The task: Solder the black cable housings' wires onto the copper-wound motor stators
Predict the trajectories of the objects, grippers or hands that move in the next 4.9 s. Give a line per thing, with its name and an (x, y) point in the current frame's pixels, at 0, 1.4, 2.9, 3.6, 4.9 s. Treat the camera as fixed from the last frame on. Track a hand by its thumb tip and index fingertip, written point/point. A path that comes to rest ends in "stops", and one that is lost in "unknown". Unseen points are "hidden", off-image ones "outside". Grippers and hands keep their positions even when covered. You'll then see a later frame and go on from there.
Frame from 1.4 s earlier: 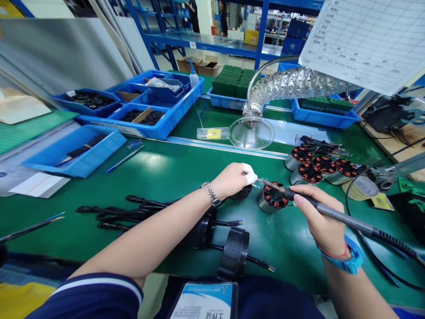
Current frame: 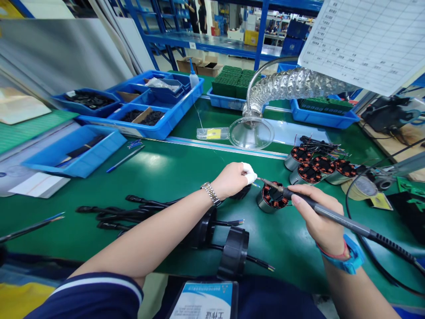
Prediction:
soldering iron: (322, 210) (335, 214) (283, 209) (293, 212) (289, 215)
black cable housing with wires: (240, 191) (240, 191) (239, 203) (243, 210) (250, 213)
left hand: (256, 178)/(251, 185) (256, 178)/(252, 185) (247, 186)/(246, 188) (265, 207)/(264, 206) (268, 201)/(263, 207)
right hand: (294, 197)/(289, 192) (309, 201)/(314, 186) (268, 202)/(266, 188) (269, 203)/(276, 189) (276, 204)/(272, 193)

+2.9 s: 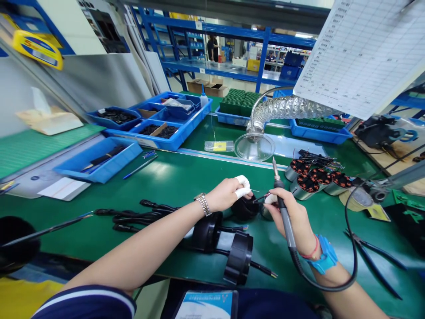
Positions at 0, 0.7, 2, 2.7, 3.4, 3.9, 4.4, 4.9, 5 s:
soldering iron: (284, 211) (292, 215) (289, 217) (311, 212) (302, 216) (317, 228) (360, 264) (357, 258) (356, 258)
black cable housing with wires: (244, 207) (248, 214) (254, 216) (254, 209) (246, 188) (245, 189) (244, 190) stops
left hand: (252, 192)/(251, 194) (268, 211)/(267, 210) (270, 205)/(266, 211) (270, 202)/(263, 207) (274, 207)/(269, 212) (275, 209)/(267, 215) stops
right hand: (270, 205)/(269, 193) (272, 207)/(277, 194) (278, 207)/(274, 197) (294, 206)/(294, 194) (284, 214)/(285, 201) (296, 221)/(299, 210) (330, 247)/(322, 236) (325, 240)/(318, 231) (325, 239)/(318, 232)

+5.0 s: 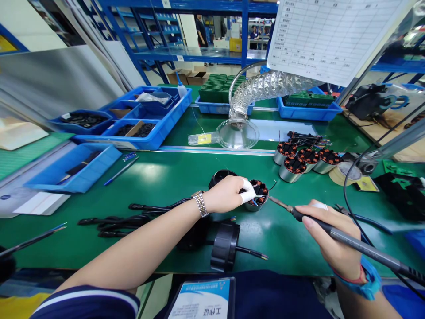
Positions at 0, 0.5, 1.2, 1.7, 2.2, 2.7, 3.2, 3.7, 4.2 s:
soldering iron: (333, 233) (327, 229) (324, 228) (323, 225) (325, 224) (328, 225) (333, 221) (332, 219) (330, 220)
right hand: (305, 218)/(297, 212) (300, 217)/(292, 210) (297, 216)/(290, 210) (296, 215)/(289, 207) (299, 215)/(292, 207) (301, 214)/(295, 206) (308, 211)/(308, 199) (307, 210)/(312, 194) (305, 211)/(308, 196)

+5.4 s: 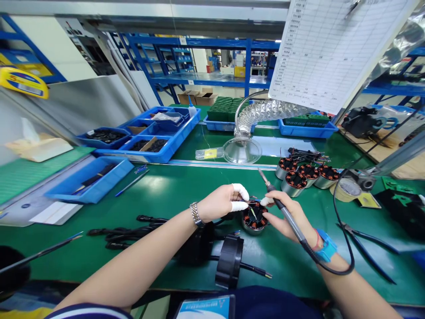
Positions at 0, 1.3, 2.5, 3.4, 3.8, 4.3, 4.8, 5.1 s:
soldering iron: (286, 213) (284, 205) (284, 207) (303, 219) (289, 219) (287, 214) (297, 219) (298, 223)
left hand: (249, 208)/(246, 201) (249, 200)/(247, 200) (259, 204)/(257, 204) (261, 206)/(259, 211) (255, 211)/(251, 217) (257, 207)/(256, 212) (260, 207)/(257, 214) (262, 209)/(259, 216)
right hand: (267, 213)/(265, 198) (265, 201)/(268, 187) (264, 204)/(268, 192) (275, 214)/(283, 197) (270, 217)/(271, 203) (266, 215)/(268, 197) (275, 213)/(278, 199) (278, 216)/(281, 203)

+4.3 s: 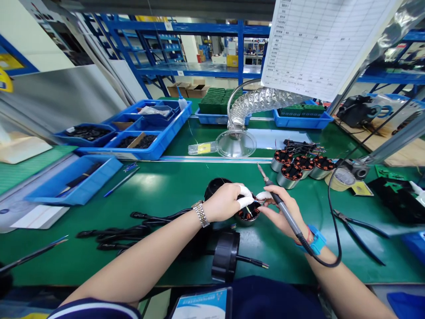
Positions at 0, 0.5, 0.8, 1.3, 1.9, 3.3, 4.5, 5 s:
soldering iron: (282, 206) (293, 211) (293, 215) (327, 236) (326, 233) (321, 230) (342, 234) (393, 220)
right hand: (261, 208)/(263, 190) (270, 206)/(273, 192) (274, 209)/(276, 196) (308, 228)/(301, 218) (303, 224)/(297, 216) (297, 220)/(292, 213) (320, 224)/(315, 214) (367, 207)/(364, 199)

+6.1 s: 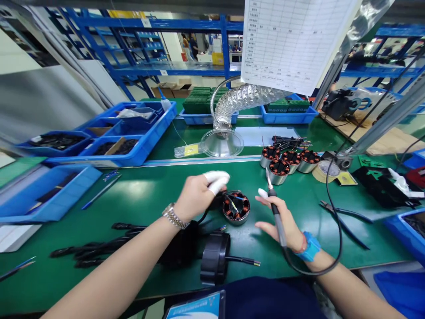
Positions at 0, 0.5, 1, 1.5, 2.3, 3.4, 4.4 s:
soldering iron: (276, 213) (250, 198) (245, 185) (241, 188) (248, 189) (263, 198) (262, 188)
copper-wound motor stator: (236, 208) (233, 204) (243, 212) (242, 216) (239, 219) (243, 205) (248, 206)
black cable housing with wires: (214, 200) (196, 184) (180, 169) (178, 171) (180, 172) (219, 204) (220, 206)
left hand: (224, 181)/(226, 176) (224, 189)/(231, 180) (213, 172)/(214, 176) (207, 176)/(211, 179) (215, 176)/(217, 178) (236, 190)/(234, 196) (239, 192)/(238, 192)
right hand: (259, 224)/(265, 200) (232, 218)/(246, 181) (249, 185)/(236, 177) (246, 187)/(234, 180) (242, 195)/(239, 177) (249, 200)/(251, 187) (249, 191)/(250, 176)

